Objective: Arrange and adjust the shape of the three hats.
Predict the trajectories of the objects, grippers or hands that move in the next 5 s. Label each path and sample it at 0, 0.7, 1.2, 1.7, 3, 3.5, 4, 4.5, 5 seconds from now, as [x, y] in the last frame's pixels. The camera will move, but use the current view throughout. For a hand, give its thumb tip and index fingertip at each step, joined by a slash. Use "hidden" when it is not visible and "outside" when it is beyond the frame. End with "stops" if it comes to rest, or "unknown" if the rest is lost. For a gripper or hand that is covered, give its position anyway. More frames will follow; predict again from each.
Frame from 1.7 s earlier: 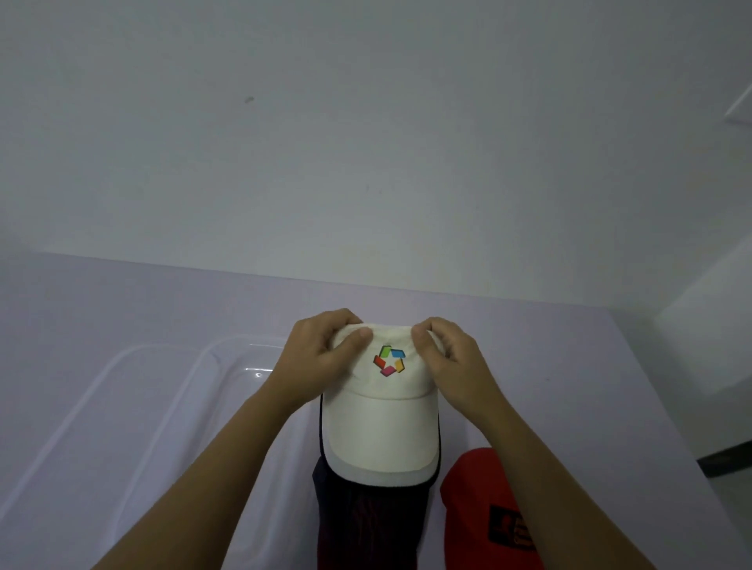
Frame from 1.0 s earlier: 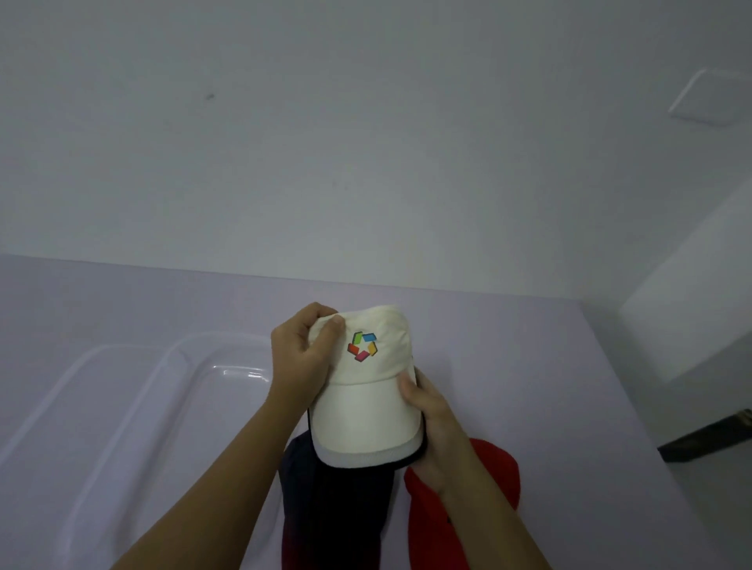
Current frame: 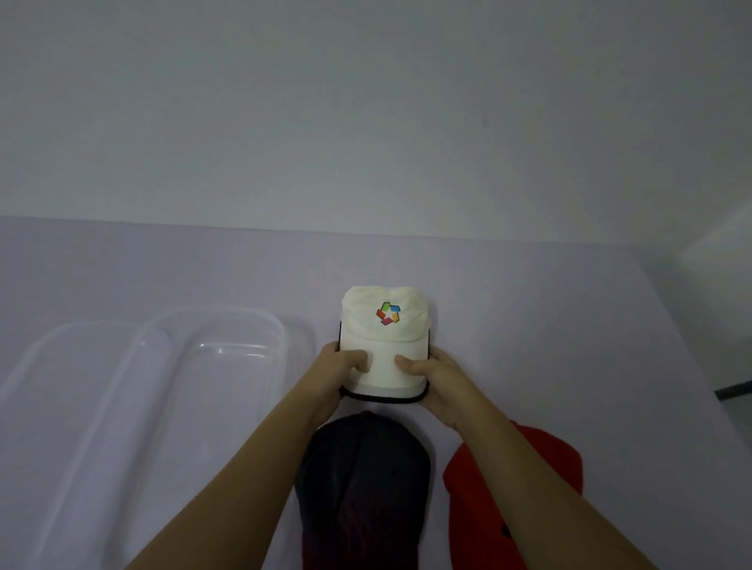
navy cap with maroon brim: [362, 499] [362, 499] [362, 499] [362, 499] [364, 508] [361, 508] [361, 515] [362, 527] [411, 501]
left hand: [368, 366]/[375, 351] [363, 306]/[367, 294] [363, 300]/[357, 313] [356, 289]/[360, 292] [358, 475]/[287, 422] [340, 481]/[307, 438] [338, 481]/[304, 438] [348, 474]/[313, 436] [330, 391]/[359, 421]
right hand: [388, 361]/[393, 343] [403, 319]/[407, 295] [403, 310]/[409, 318] [403, 309]/[407, 294] [362, 495]/[414, 432] [373, 498]/[404, 450] [367, 500]/[390, 464] [401, 471]/[384, 463] [500, 428]/[459, 443]

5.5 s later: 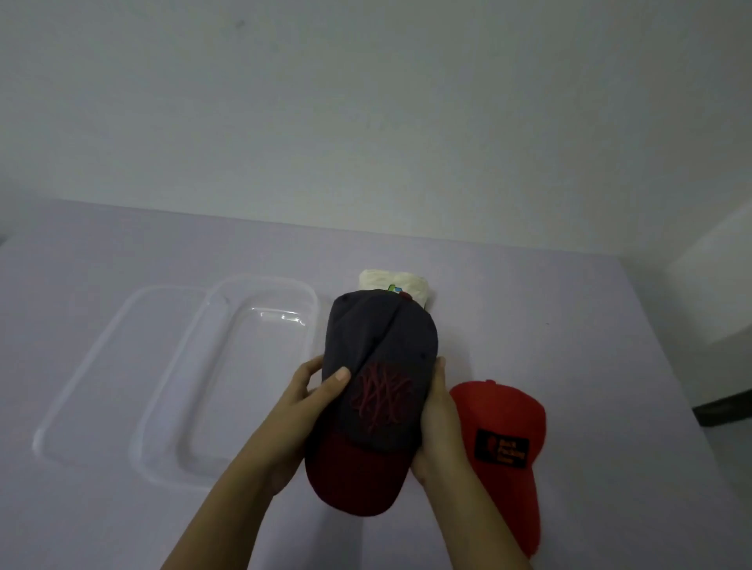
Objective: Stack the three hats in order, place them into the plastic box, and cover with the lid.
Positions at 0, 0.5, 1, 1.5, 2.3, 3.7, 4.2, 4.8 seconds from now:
navy cap with maroon brim: [375, 397] [230, 372] [240, 382] [240, 382] [235, 383] [235, 383] [235, 383] [234, 399]
red cap with black patch: [503, 456] [503, 456] [503, 456] [503, 456] [503, 456] [484, 457] [386, 346] [202, 221]
left hand: [343, 367]/[340, 353] [196, 338]/[216, 357] [215, 363]/[209, 355] [237, 383]/[217, 333] [300, 388]/[283, 342] [456, 426]/[447, 422] [332, 326]/[350, 298] [143, 221]/[165, 194]
right hand: [426, 353]/[391, 355] [191, 374]/[266, 339] [223, 370]/[289, 359] [273, 402]/[305, 368] [359, 402]/[383, 371] [528, 478]/[514, 457] [405, 362]/[401, 338] [220, 369]/[273, 316]

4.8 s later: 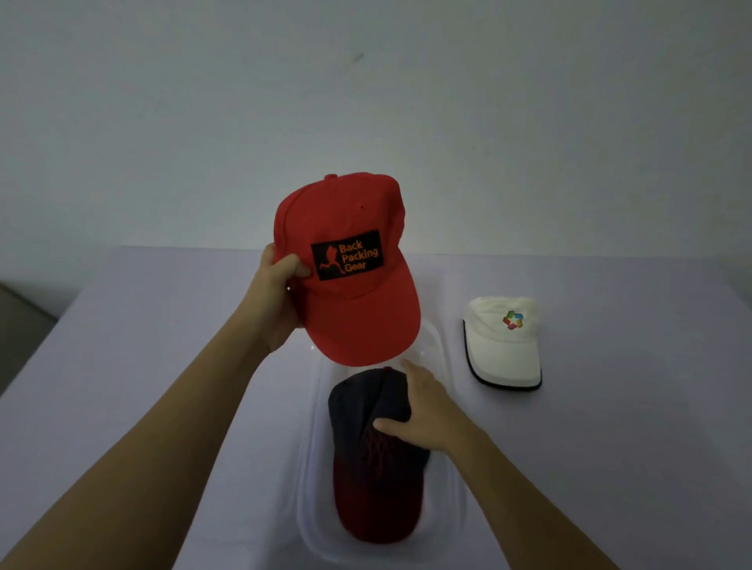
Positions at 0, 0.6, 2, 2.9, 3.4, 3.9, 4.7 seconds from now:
white cap with colorful star logo: [503, 342] [503, 342] [503, 342] [503, 342] [503, 342] [511, 346] [483, 328]
navy cap with maroon brim: [376, 452] [357, 459] [370, 456] [389, 437] stops
red cap with black patch: [348, 268] [362, 315] [387, 369] stops
left hand: [304, 277]/[308, 242] [330, 332]/[328, 300] [339, 379]/[350, 385] [378, 354]/[369, 324] [491, 331]/[458, 334] [496, 353]/[489, 365] [450, 302]/[475, 314]
right hand: [370, 424]/[400, 358] [351, 478]/[377, 377] [363, 434]/[432, 354] [405, 399]/[432, 342] [544, 355]/[556, 350] [529, 348]/[525, 353] [518, 335]/[502, 321]

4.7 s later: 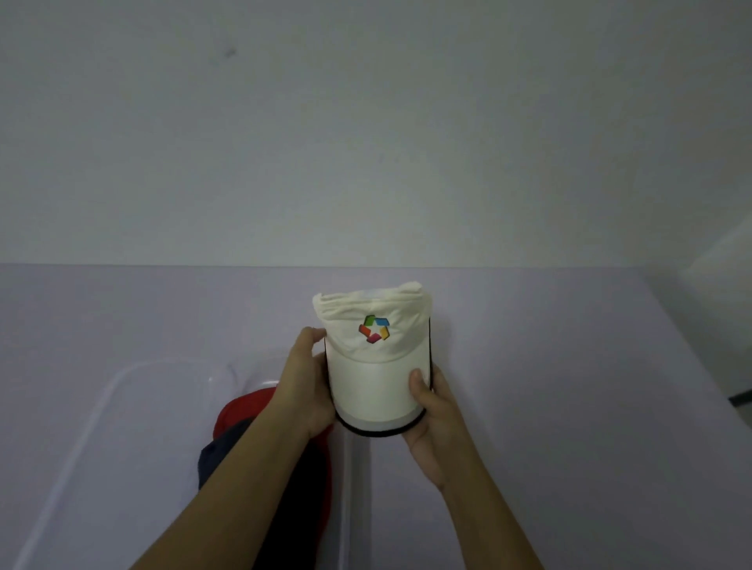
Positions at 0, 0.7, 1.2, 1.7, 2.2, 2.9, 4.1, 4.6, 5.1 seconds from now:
white cap with colorful star logo: [377, 360] [188, 311] [252, 349] [260, 366] [241, 374] [253, 381] [204, 408] stops
navy cap with maroon brim: [288, 511] [247, 511] [210, 512] [234, 505] [234, 505] [234, 505] [181, 523] outside outside
red cap with black patch: [243, 410] [249, 405] [210, 428] [229, 419] stops
clear plastic lid: [123, 464] [123, 464] [123, 464] [123, 464] [123, 464] [123, 464] [123, 464] [138, 484] [91, 445]
left hand: [336, 333]/[369, 344] [114, 259]/[185, 260] [220, 320]/[243, 333] [232, 349]/[266, 361] [227, 371]/[245, 349] [239, 384]/[257, 362] [200, 399]/[199, 372] [110, 476]/[36, 490] [34, 420]/outside
right hand: [409, 370]/[400, 350] [222, 465]/[296, 376] [196, 523]/[239, 395] [307, 378]/[312, 338] [306, 370]/[319, 365] [305, 386]/[322, 373] [234, 483]/[252, 444] [230, 527]/[252, 452] [219, 492]/[254, 418]

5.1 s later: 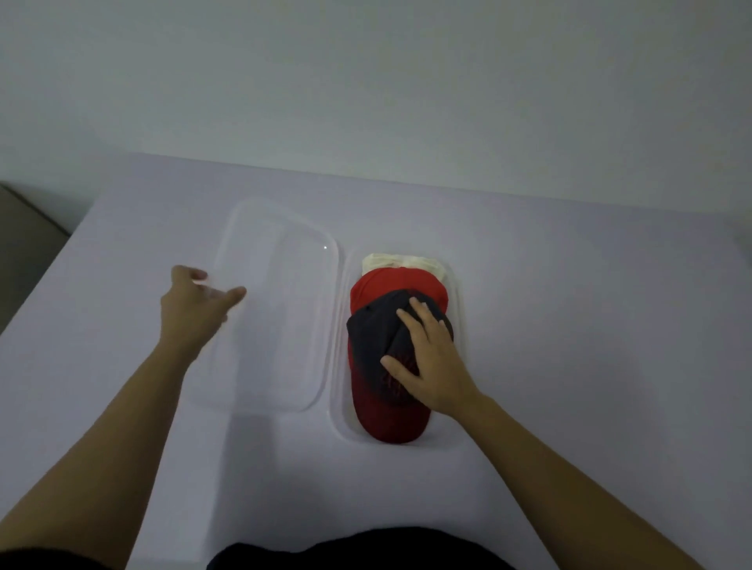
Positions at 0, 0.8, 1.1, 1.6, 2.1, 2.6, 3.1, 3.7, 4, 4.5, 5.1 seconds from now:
white cap with colorful star logo: [404, 262] [404, 262] [404, 262] [404, 262] [404, 262] [404, 262] [404, 262] [404, 262] [404, 262] [451, 197] [456, 167]
navy cap with maroon brim: [385, 362] [385, 362] [385, 362] [385, 362] [385, 362] [385, 362] [385, 362] [385, 362] [385, 362] [438, 284] [445, 245]
red cap with black patch: [398, 282] [398, 282] [398, 282] [398, 282] [398, 282] [398, 282] [398, 282] [398, 282] [398, 282] [439, 219] [445, 189]
clear plastic lid: [266, 308] [400, 371] [402, 371] [402, 368] [401, 366] [399, 368] [397, 367] [399, 366] [401, 364] [431, 279] [438, 245]
clear plastic box: [396, 350] [396, 350] [396, 350] [396, 350] [396, 350] [396, 350] [396, 350] [396, 350] [396, 350] [425, 294] [431, 260]
left hand: [239, 276]/[199, 262] [347, 324]/[325, 302] [351, 324]/[335, 298] [355, 331]/[339, 302] [354, 330]/[341, 300] [355, 329]/[340, 303] [422, 282]/[409, 251] [409, 290]/[392, 253] [358, 374]/[316, 335] [388, 298]/[363, 277] [402, 256]/[377, 244]
right hand: [387, 350]/[405, 302] [451, 355]/[471, 334] [453, 353]/[471, 337] [453, 361]/[473, 333] [451, 359]/[467, 328] [445, 357]/[466, 327] [446, 354]/[475, 325] [449, 354]/[481, 328] [457, 403]/[474, 383] [464, 324]/[481, 317] [471, 279]/[488, 275]

